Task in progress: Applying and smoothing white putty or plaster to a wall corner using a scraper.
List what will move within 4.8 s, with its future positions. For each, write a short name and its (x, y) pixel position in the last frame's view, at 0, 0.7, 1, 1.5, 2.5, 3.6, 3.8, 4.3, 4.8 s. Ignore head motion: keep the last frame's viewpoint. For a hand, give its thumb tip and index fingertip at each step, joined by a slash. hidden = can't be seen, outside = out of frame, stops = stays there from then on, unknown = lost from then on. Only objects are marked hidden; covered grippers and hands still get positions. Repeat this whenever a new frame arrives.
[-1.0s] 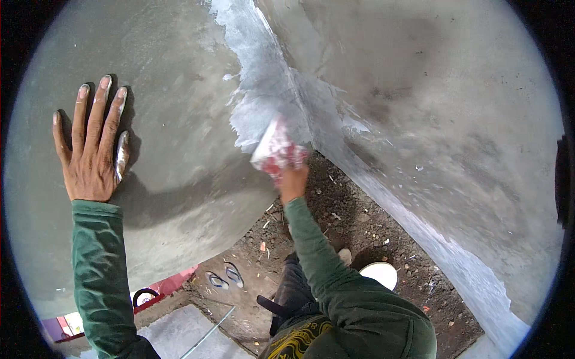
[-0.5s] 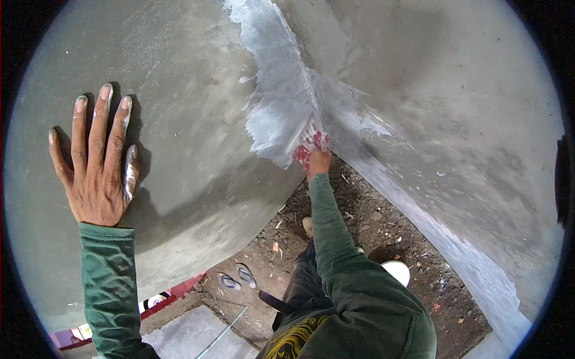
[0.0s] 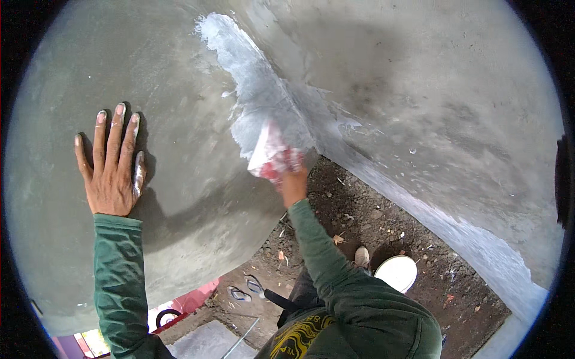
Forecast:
red putty scraper: (273, 155) (231, 126) (288, 72) (269, 41) (223, 142) (275, 108) (221, 144) (273, 146) (267, 109)
left hand: (143, 148)/(140, 111) (144, 149)/(142, 110) (149, 149)/(145, 108) (153, 150)/(148, 109) (95, 160)/(83, 115) (69, 139)/(49, 108) unknown
right hand: (282, 159)/(280, 152) (241, 143)/(240, 130) (296, 91)/(294, 78) (276, 56)/(277, 37) (245, 165)/(241, 141) (271, 127)/(273, 114) (233, 169)/(227, 152) (275, 141)/(276, 134) (261, 119)/(262, 110)

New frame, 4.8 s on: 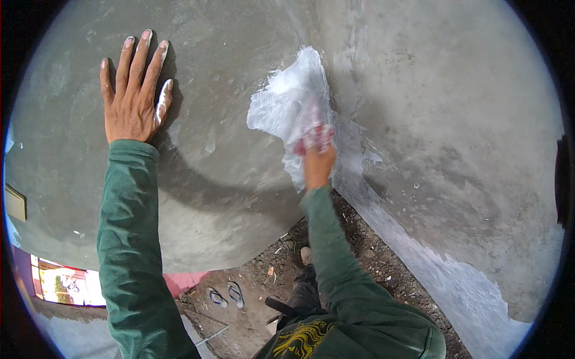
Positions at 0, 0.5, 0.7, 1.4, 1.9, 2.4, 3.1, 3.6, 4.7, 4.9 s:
red putty scraper: (314, 130) (306, 112) (337, 85) (270, 79) (258, 133) (306, 116) (287, 135) (303, 58) (269, 78) (257, 133)
right hand: (308, 135)/(309, 130) (304, 119)/(305, 111) (338, 97)/(341, 89) (286, 111)/(284, 95) (275, 146)/(275, 136) (306, 136)/(306, 125) (290, 141)/(294, 131) (313, 90)/(307, 64) (285, 107)/(281, 93) (280, 145)/(268, 135)

